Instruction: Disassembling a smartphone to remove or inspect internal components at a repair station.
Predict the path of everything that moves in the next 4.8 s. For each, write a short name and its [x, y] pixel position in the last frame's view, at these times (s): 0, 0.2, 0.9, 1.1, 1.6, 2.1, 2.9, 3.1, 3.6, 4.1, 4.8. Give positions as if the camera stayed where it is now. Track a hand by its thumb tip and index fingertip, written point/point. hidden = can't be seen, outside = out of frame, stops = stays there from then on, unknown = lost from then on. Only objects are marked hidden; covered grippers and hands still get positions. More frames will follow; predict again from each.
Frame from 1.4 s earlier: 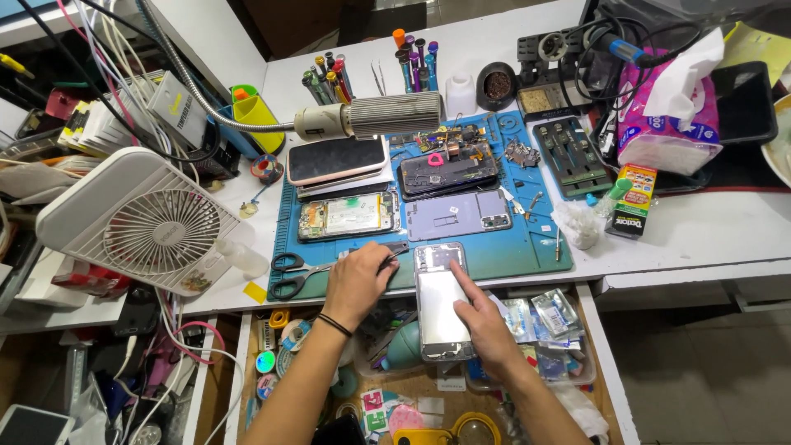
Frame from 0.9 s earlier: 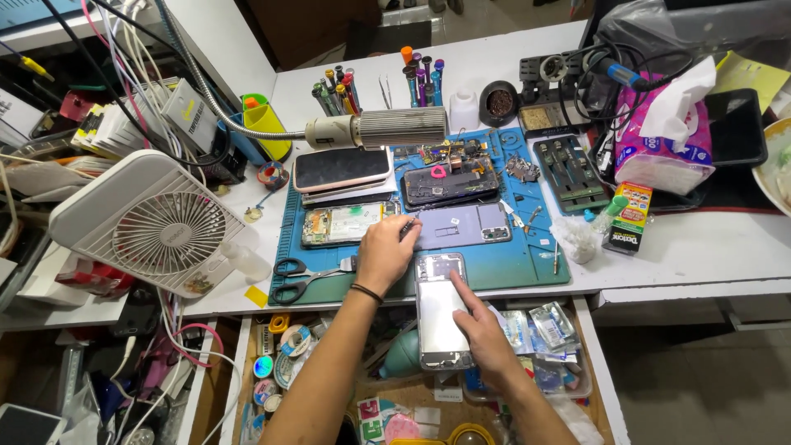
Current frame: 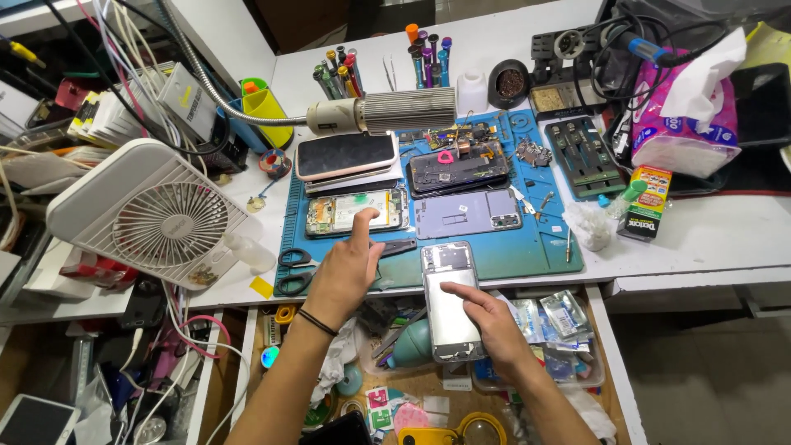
black precision screwdriver: [406, 239] [403, 245] [417, 252] [416, 253] [415, 252] [422, 252] [427, 251] [411, 248] [415, 251] [422, 252] [422, 250]
left hand: [383, 250]/[376, 221] [422, 250]/[411, 229] [429, 257]/[426, 237] [428, 259]/[422, 240] [428, 257]/[422, 238] [418, 264]/[432, 245] [426, 262]/[437, 246] [427, 252]/[416, 243] [431, 258]/[424, 244] [448, 258]/[423, 237] [438, 254]/[425, 230]
right hand: [466, 304]/[440, 286] [465, 302]/[440, 289] [467, 303]/[440, 284] [465, 303]/[440, 283] [467, 303]/[440, 284] [467, 302]/[442, 284] [467, 305]/[442, 281] [467, 307]/[441, 283] [468, 307]/[445, 279] [472, 303]/[447, 280] [480, 293]/[451, 281]

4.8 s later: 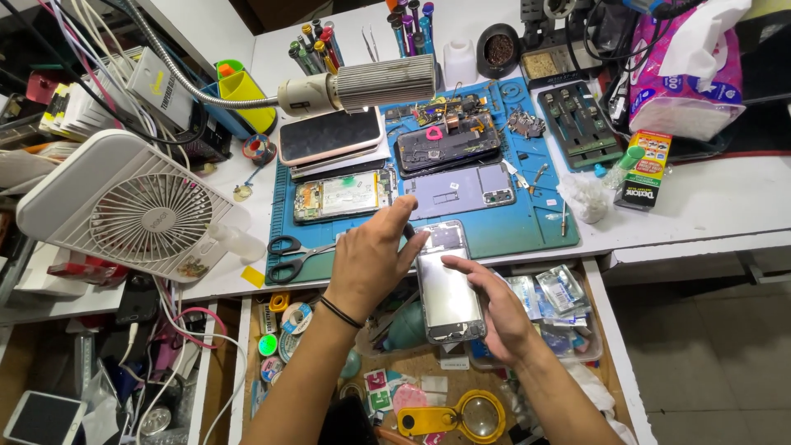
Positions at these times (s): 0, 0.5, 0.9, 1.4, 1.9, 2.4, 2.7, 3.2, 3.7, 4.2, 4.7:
opened smartphone with silver back plate: [447, 282] [449, 282] [449, 282] [449, 283] [450, 283] [449, 284] [449, 282] [448, 282] [450, 283] [448, 281] [437, 295]
black precision screwdriver: [409, 230] [412, 232] [411, 230] [390, 230] [353, 266] [379, 260] [397, 259] [389, 234] [399, 186] [317, 273] [284, 288]
left hand: [426, 234]/[411, 210] [430, 241]/[423, 206] [422, 239]/[420, 203] [404, 239]/[401, 205] [366, 267]/[355, 264] [403, 262]/[394, 252] [407, 261]/[409, 255] [397, 239]/[399, 243] [412, 186]/[407, 197] [312, 279]/[309, 288] [290, 293]/[292, 276]
right hand: [471, 272]/[442, 260] [471, 272]/[442, 262] [470, 271]/[441, 263] [469, 276]/[441, 266] [466, 277]/[442, 267] [467, 281]/[445, 269] [466, 279]/[443, 270] [464, 282]/[441, 275] [465, 284]/[440, 277] [460, 289]/[449, 289] [451, 301]/[444, 308]

